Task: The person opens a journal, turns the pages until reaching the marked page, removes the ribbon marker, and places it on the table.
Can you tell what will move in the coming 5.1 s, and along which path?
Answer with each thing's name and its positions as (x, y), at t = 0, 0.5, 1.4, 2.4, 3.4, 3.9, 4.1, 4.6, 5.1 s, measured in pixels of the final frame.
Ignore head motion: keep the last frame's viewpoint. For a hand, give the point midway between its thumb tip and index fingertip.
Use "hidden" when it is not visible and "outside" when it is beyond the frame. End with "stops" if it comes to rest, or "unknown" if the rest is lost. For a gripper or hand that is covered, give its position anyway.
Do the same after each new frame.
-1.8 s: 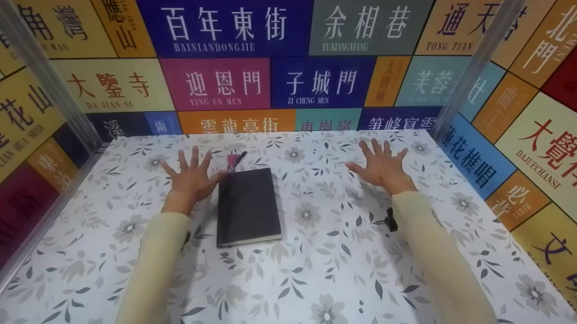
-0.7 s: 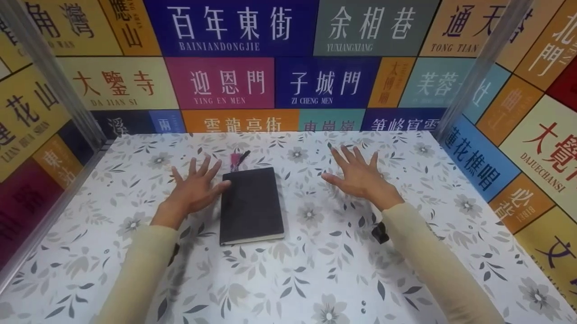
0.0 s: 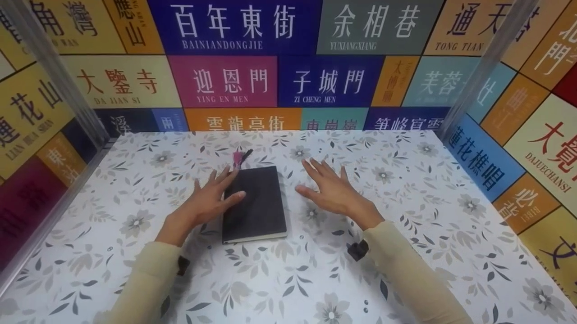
black-covered journal: (254, 203) (254, 203) (254, 203) (255, 203) (251, 202) (251, 203) (251, 202) (249, 203) (238, 201)

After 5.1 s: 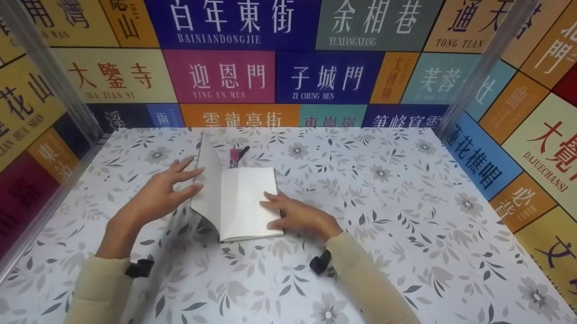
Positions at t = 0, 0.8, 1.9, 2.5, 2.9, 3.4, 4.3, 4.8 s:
black-covered journal: (234, 200) (223, 202) stops
left hand: (210, 174) (210, 209) (241, 201) stops

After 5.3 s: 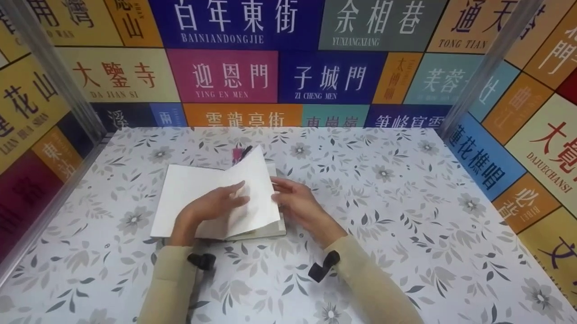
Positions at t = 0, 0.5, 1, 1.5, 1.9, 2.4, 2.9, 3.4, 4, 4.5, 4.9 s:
left hand: (253, 186) (259, 169) (257, 167) (239, 167) (212, 163) (205, 180) (219, 202) (233, 212) (233, 202) stops
right hand: (276, 184) (267, 184) (261, 188) (255, 198) (252, 208) (252, 212) (253, 216) (254, 224) (255, 225) (256, 208) (258, 196)

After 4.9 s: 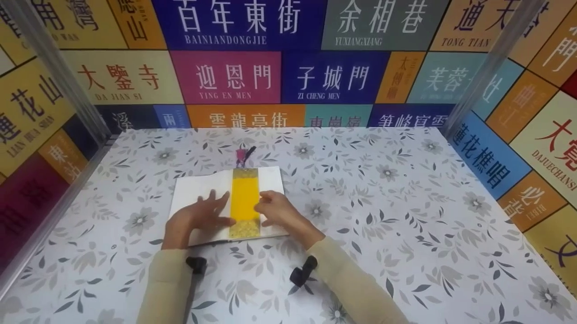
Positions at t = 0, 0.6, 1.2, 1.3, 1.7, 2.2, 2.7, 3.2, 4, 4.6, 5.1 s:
yellow bookmark with blue tassel: (245, 202) (243, 202) (243, 201) (245, 200) (250, 195) (261, 180) (290, 164) (319, 163) (320, 184) (315, 186) (315, 184)
right hand: (263, 196) (261, 195) (260, 197) (263, 195) (268, 190) (279, 175) (307, 161) (335, 159) (336, 182) (333, 193) (312, 191)

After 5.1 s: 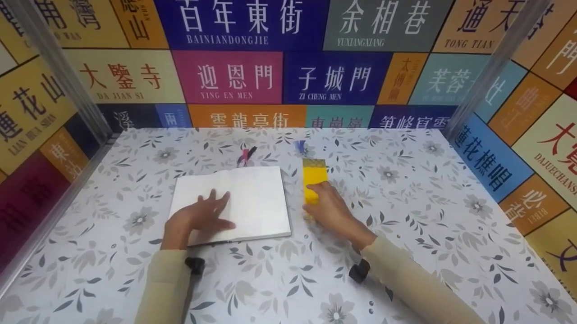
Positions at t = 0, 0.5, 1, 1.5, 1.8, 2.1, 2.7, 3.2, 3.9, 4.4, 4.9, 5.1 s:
right hand: (312, 192) (275, 210) (269, 223) (269, 221) (273, 215) (283, 194) (289, 180) (286, 188) (278, 182) (250, 176) (237, 193) (233, 199)

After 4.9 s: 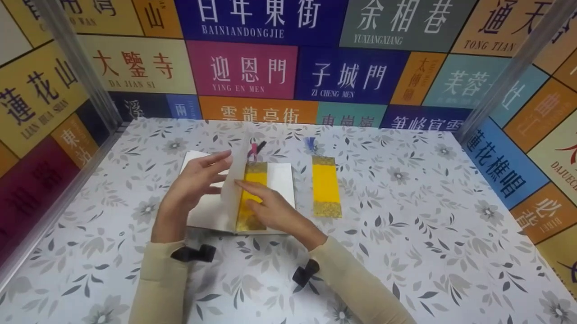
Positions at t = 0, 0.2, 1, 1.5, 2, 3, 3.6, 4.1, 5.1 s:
yellow bookmark with pink tassel: (253, 194) (253, 194) (253, 194) (253, 194) (253, 194) (253, 197) (254, 198) (255, 196) (281, 170)
left hand: (238, 152) (235, 156) (204, 166) (204, 177) (231, 188) (237, 200) stops
right hand: (247, 187) (243, 193) (253, 195) (277, 180) (283, 179) (270, 183) (267, 189) (266, 193) (297, 162)

